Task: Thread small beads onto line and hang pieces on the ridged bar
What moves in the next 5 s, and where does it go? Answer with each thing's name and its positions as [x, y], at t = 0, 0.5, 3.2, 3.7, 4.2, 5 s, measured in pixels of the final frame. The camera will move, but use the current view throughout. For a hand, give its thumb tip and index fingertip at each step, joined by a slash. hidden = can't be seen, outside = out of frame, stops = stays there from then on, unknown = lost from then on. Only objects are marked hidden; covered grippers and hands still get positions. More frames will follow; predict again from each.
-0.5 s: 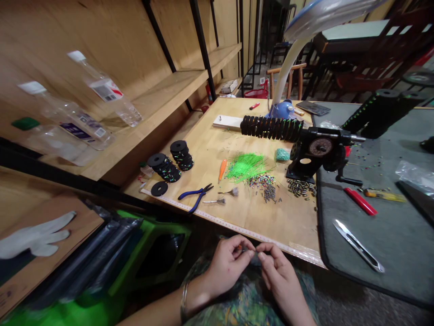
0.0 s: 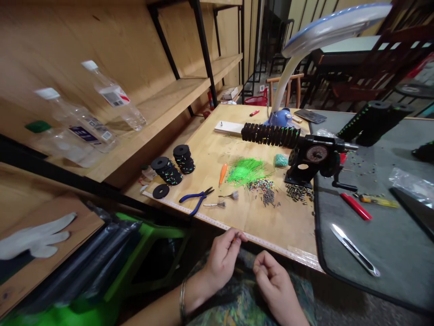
white-handled wire threader with grey beads: [216, 205] [216, 205] [220, 242] [238, 270] [239, 273] [235, 263]
thin wire threader with orange beads: [239, 236] [232, 232] [208, 182] stops
left hand: [240, 237]/[245, 243] [237, 234]/[243, 240] [230, 236]/[227, 231] [248, 261]/[241, 260] [251, 262]/[240, 263] [250, 263]/[241, 263]
right hand: [252, 265]/[258, 275] [264, 258]/[263, 268] unknown

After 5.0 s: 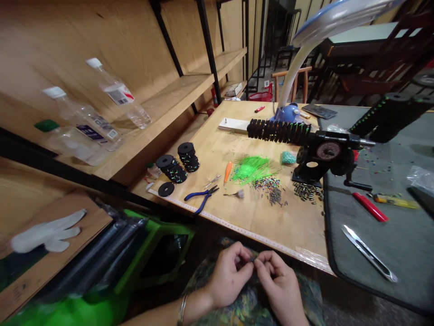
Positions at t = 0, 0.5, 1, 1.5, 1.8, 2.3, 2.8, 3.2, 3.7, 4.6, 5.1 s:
white-handled wire threader with grey beads: [241, 264] [244, 263] [245, 269] [239, 256] [239, 256] [241, 259] [243, 264] [242, 265] [241, 267] [243, 265] [237, 252]
left hand: [257, 263]/[248, 264] [261, 261]/[252, 261] [257, 258]/[250, 262] [251, 256]/[247, 258] [248, 255]/[248, 257] [248, 258]/[250, 261] [251, 264]/[253, 266] [254, 266]/[252, 266] [251, 269]/[252, 272] [255, 266]/[256, 266] [246, 250]/[247, 249]
right hand: [256, 259]/[257, 267] [259, 255]/[259, 265] [259, 262]/[260, 272] [252, 267]/[259, 280] [251, 265]/[260, 278] [256, 261]/[259, 272] [260, 258]/[259, 265] [266, 255]/[266, 265] [264, 259]/[264, 269] [262, 263]/[261, 267] [259, 276]/[264, 285]

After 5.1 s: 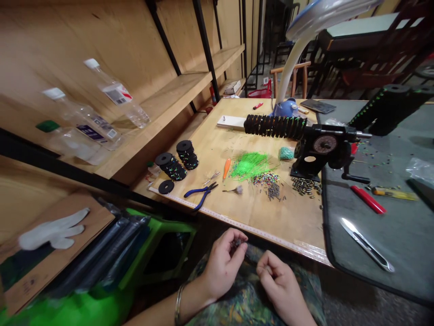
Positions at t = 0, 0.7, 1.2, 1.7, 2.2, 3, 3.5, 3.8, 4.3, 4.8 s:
white-handled wire threader with grey beads: [235, 245] [236, 258] [249, 242] hidden hidden [238, 249] stops
left hand: [244, 243]/[246, 242] [253, 246]/[250, 253] [265, 245]/[264, 255] [270, 202]/[274, 205] [266, 197]/[272, 202] [254, 247]/[247, 247] [251, 246]/[245, 247] [252, 246]/[246, 247] [252, 246]/[246, 247] [243, 251]/[246, 248]
right hand: [257, 268]/[262, 277] [260, 264]/[264, 276] [269, 255]/[265, 231] [290, 236]/[283, 245] [292, 236]/[285, 245] [256, 256]/[257, 272] [251, 258]/[253, 270] [250, 256]/[251, 268] [250, 256]/[251, 268] [252, 251]/[254, 265]

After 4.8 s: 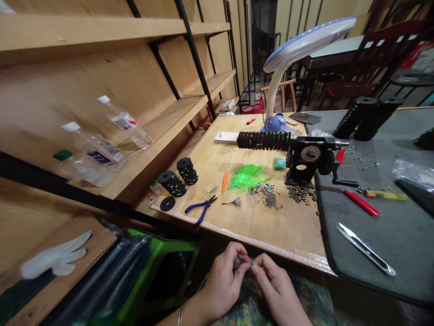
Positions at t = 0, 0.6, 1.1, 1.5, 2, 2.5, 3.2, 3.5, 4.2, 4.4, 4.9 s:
white-handled wire threader with grey beads: [238, 263] [231, 261] [225, 265] [214, 276] [224, 252] [234, 261] [243, 277] [245, 279] [248, 278] [248, 277] [246, 273]
left hand: [244, 264]/[247, 260] [248, 259]/[247, 265] [240, 250]/[233, 257] [229, 257]/[222, 263] [246, 250]/[239, 262] [246, 259]/[245, 267] [257, 265]/[248, 265] [262, 267]/[249, 269] [258, 260]/[252, 264] stops
right hand: [252, 263]/[256, 278] [250, 265]/[252, 280] [253, 265]/[251, 275] [255, 249]/[247, 250] [274, 243]/[265, 233] [248, 266]/[250, 279] [261, 259]/[262, 269] [260, 260]/[260, 268] [259, 258]/[262, 270] [260, 260]/[262, 272] [264, 258]/[265, 267]

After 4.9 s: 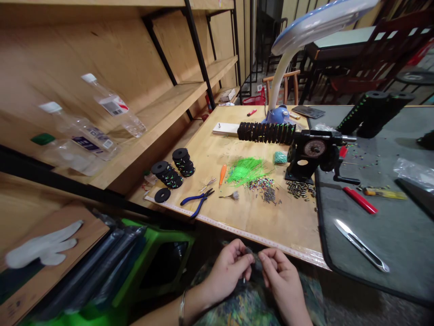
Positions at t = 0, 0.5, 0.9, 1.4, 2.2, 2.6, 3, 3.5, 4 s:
white-handled wire threader with grey beads: [242, 267] [239, 258] [240, 259] [241, 261] [242, 263] [243, 262] [243, 260] [237, 248] [232, 258]
left hand: [257, 253]/[248, 259] [254, 251]/[248, 256] [255, 256]/[249, 259] [253, 260]/[250, 263] [256, 268]/[253, 263] [251, 265]/[253, 267] [255, 261]/[256, 265] [245, 242]/[250, 245] [248, 249]/[249, 253]
right hand: [261, 253]/[261, 261] [255, 255]/[258, 269] [256, 256]/[258, 268] [257, 254]/[256, 260] [263, 252]/[263, 260] [263, 253]/[263, 261] [260, 253]/[260, 261] [257, 268]/[262, 279] [260, 264]/[264, 277]

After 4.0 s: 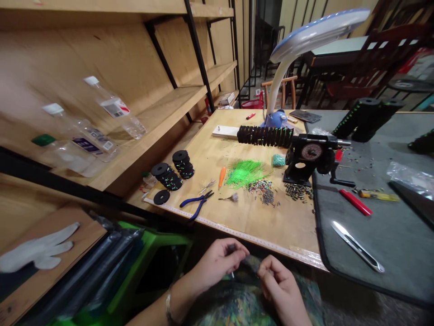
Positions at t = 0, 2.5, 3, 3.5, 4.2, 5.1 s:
white-handled wire threader with grey beads: [231, 260] hidden [226, 248] [233, 270] [237, 271] [239, 275]
thin wire threader with orange beads: [207, 187] [212, 174] [241, 235] [246, 262] [249, 260] [248, 265]
blue-handled pliers: [199, 202] [198, 214] [196, 202] stops
left hand: [247, 251]/[248, 255] [212, 176]/[213, 178] [243, 237]/[237, 243] [252, 256]/[242, 262] [252, 252]/[244, 258] [254, 260]/[246, 267]

